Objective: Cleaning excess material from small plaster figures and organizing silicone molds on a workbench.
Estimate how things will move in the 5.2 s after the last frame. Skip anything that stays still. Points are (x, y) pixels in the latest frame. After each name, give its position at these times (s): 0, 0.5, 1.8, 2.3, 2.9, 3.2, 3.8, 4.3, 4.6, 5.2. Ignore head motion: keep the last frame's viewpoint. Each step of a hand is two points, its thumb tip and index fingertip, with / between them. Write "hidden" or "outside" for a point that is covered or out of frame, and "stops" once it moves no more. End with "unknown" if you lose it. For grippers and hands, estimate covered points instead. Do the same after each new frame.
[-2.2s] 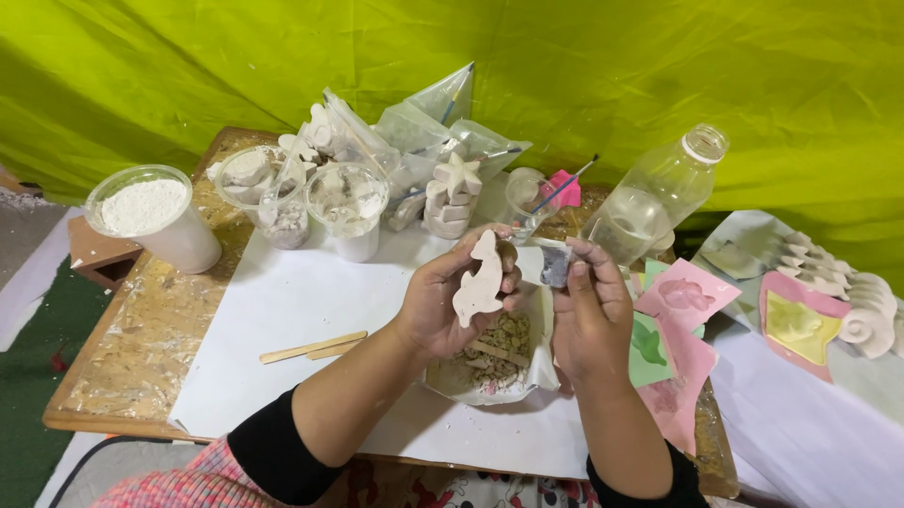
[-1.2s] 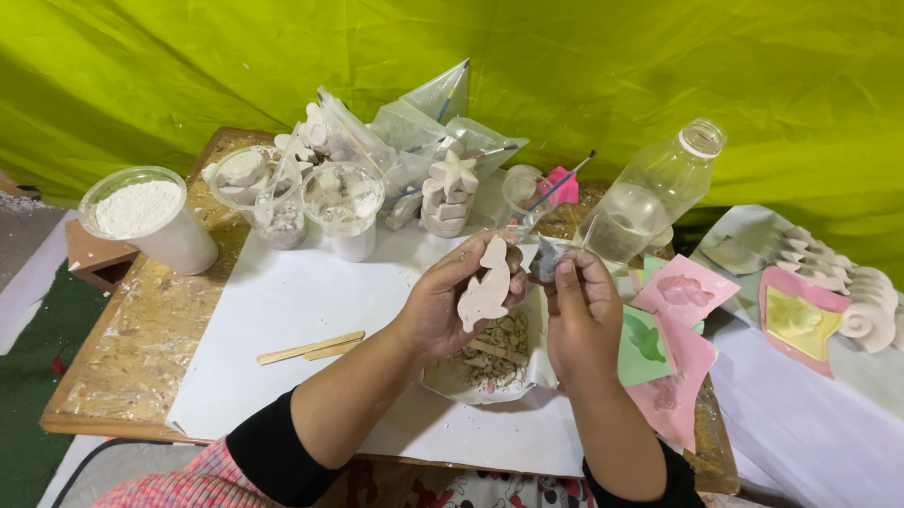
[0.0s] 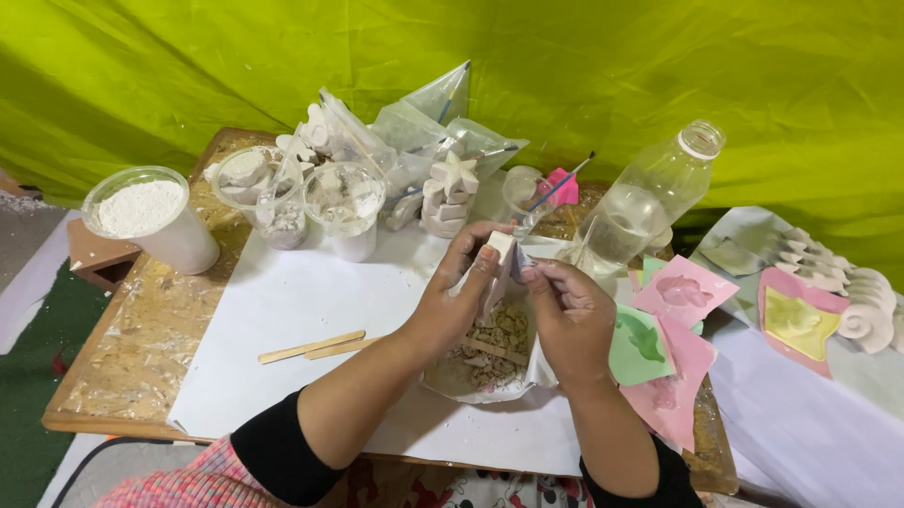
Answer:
white plaster dolphin figure: (496, 274) (498, 274) (508, 288) (510, 278) (510, 275) (510, 274) (511, 281) (510, 279) (508, 271) (501, 268)
small gray sandpaper piece: (520, 262) (519, 261) (523, 266) (525, 259) (527, 260) (521, 270) (582, 248) (568, 260) (551, 269) (513, 292)
left hand: (490, 244)/(515, 228) (490, 245)/(510, 223) (512, 249)/(537, 238) (508, 249)/(533, 243) (507, 246)/(530, 243) (505, 246)/(529, 243) (514, 276)/(536, 250) (510, 277)/(527, 243) (507, 268)/(525, 235) (500, 266)/(517, 228)
right hand: (531, 270)/(538, 266) (533, 273)/(537, 270) (546, 263)/(530, 270) (535, 278)/(520, 283) (538, 273)/(520, 282) (517, 288)/(502, 300) (600, 254)/(596, 260) (587, 275)/(604, 263) (555, 287)/(530, 299) (527, 319)/(528, 289)

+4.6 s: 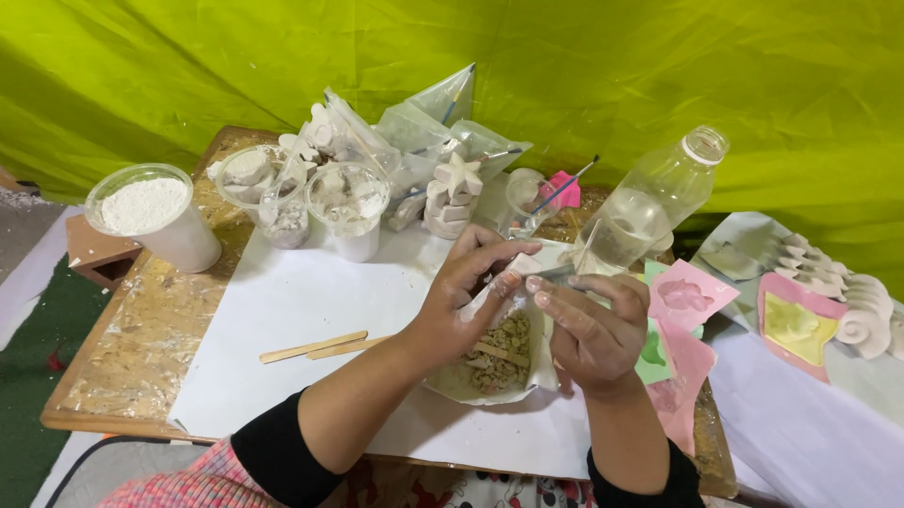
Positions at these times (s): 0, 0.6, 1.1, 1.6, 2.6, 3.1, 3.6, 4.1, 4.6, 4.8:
white plaster dolphin figure: (514, 275) (508, 272) (511, 271) (503, 273) (515, 279) (520, 289) (490, 289) (482, 286) (479, 274) (474, 273)
small gray sandpaper piece: (557, 274) (519, 296) (498, 372) stops
left hand: (513, 273)/(532, 239) (507, 270)/(524, 233) (502, 270)/(522, 234) (498, 259)/(521, 232) (507, 266)/(533, 244) (515, 277)/(545, 256) (497, 251)/(528, 244) (487, 255)/(522, 243) (472, 225)/(497, 230) (466, 230)/(499, 243)
right hand: (560, 292)/(535, 303) (532, 323)/(534, 293) (530, 333)/(526, 279) (530, 330)/(520, 297) (518, 296)/(546, 314) (532, 306)/(550, 308) (540, 308)/(531, 250) (483, 343)/(499, 256) (462, 334)/(481, 257) (473, 339)/(481, 272)

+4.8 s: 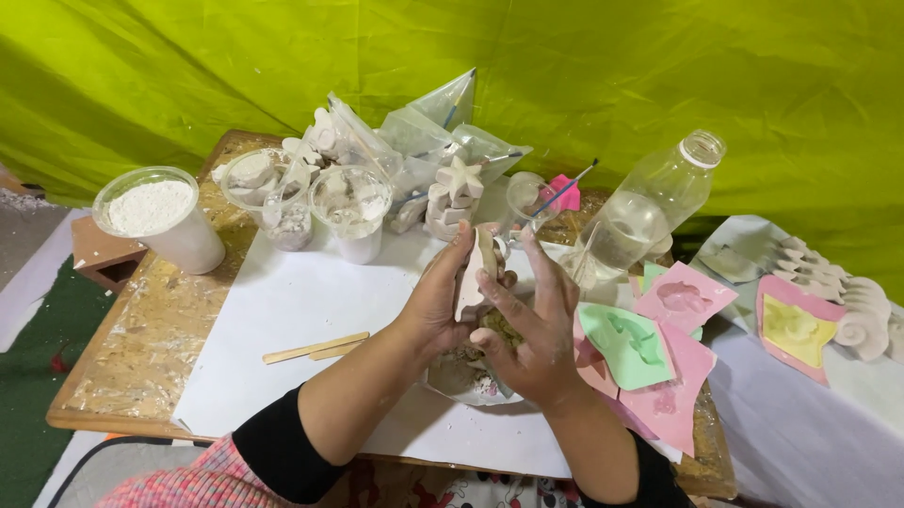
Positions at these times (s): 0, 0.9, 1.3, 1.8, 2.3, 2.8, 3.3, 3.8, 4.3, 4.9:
white plaster dolphin figure: (476, 275) (498, 331) (496, 331) (491, 326) (494, 298) (504, 268) (497, 272) (473, 248) (484, 260) (484, 269)
left hand: (468, 232)/(500, 246) (530, 293)/(533, 318) (530, 286)/(534, 328) (520, 277)/(528, 312) (505, 237)/(521, 272) (475, 266)/(499, 233) (484, 242)/(514, 250) (453, 218)/(497, 207) (467, 227)/(510, 224) (478, 232)/(513, 251)
right hand: (475, 340)/(483, 273) (567, 338)/(513, 290) (574, 326)/(515, 301) (570, 313)/(514, 306) (538, 309)/(533, 241) (506, 289)/(520, 260) (534, 278)/(506, 253) (541, 279)/(514, 244) (548, 285)/(499, 267) (550, 290)/(499, 280)

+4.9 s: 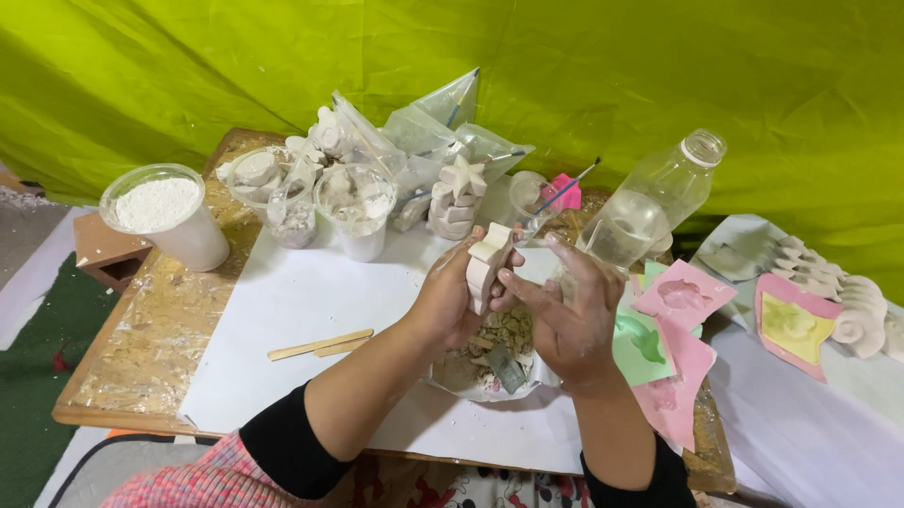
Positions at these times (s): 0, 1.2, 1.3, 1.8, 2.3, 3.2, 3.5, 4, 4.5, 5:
white plaster dolphin figure: (486, 265) (488, 280) (488, 281) (481, 278) (493, 270) (546, 260) (543, 262) (486, 225) (470, 244) (441, 239)
left hand: (480, 228)/(515, 248) (461, 222)/(518, 252) (461, 226)/(516, 257) (463, 222)/(516, 252) (467, 227)/(508, 237) (532, 277)/(522, 235) (532, 277)/(522, 231) (476, 229)/(463, 212) (447, 236)/(435, 215) (426, 239)/(412, 235)
right hand: (552, 285)/(501, 276) (554, 290)/(490, 278) (532, 289)/(489, 270) (540, 299)/(480, 285) (576, 268)/(552, 261) (564, 275)/(573, 242) (559, 281)/(571, 244) (586, 260)/(586, 240) (577, 263)/(571, 246) (576, 262)/(569, 246)

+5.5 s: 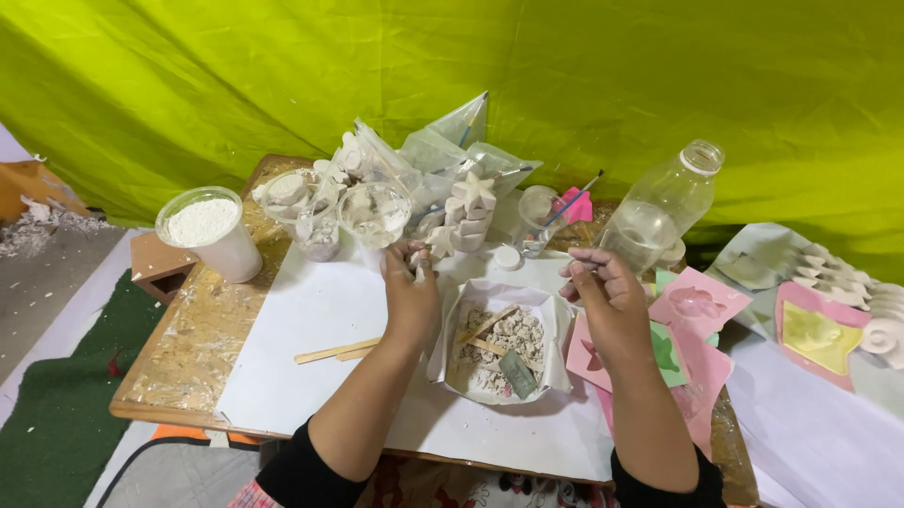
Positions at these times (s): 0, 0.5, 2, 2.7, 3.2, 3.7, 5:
white plaster dolphin figure: (429, 247) (486, 179) (484, 178) (472, 176) stops
pink silicone mold: (822, 309) (822, 309) (822, 309) (822, 309) (822, 309) (828, 325) (576, 281)
left hand: (419, 253)/(418, 249) (474, 186)/(478, 167) (494, 200)/(472, 150) (554, 278)/(551, 273) (565, 304)/(567, 301) (569, 309)/(562, 308) (521, 264)/(538, 249)
right hand: (579, 268)/(573, 253) (570, 271)/(564, 258) (563, 272)/(560, 262) (602, 267)/(584, 267) (782, 341)/(812, 339) (786, 360)/(805, 343) (633, 307)/(637, 289)

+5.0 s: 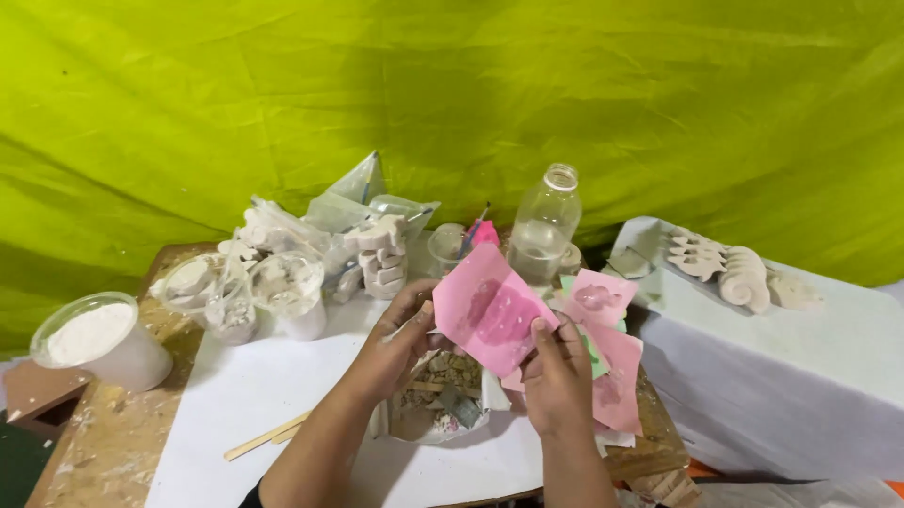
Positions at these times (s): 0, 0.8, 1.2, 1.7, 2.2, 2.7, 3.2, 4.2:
pink silicone mold: (493, 310) (462, 328) (462, 335) (473, 368) (459, 358) (459, 354) (448, 319) (467, 313)
yellow silicone mold: hidden hidden hidden (468, 320) (449, 315) (445, 312) (406, 297) (442, 335)
left hand: (431, 307)/(445, 290) (443, 306)/(443, 284) (446, 313)/(441, 281) (446, 315)/(437, 322) (427, 306)/(415, 313) (427, 305)/(415, 310) (424, 302)/(415, 305) (434, 301)/(417, 314)
right hand: (539, 324)/(543, 306) (494, 326)/(503, 310) (503, 337)/(504, 329) (519, 340)/(520, 337) (486, 370)/(495, 353) (495, 349)/(504, 331) (463, 364)/(440, 346) (505, 347)/(507, 347)

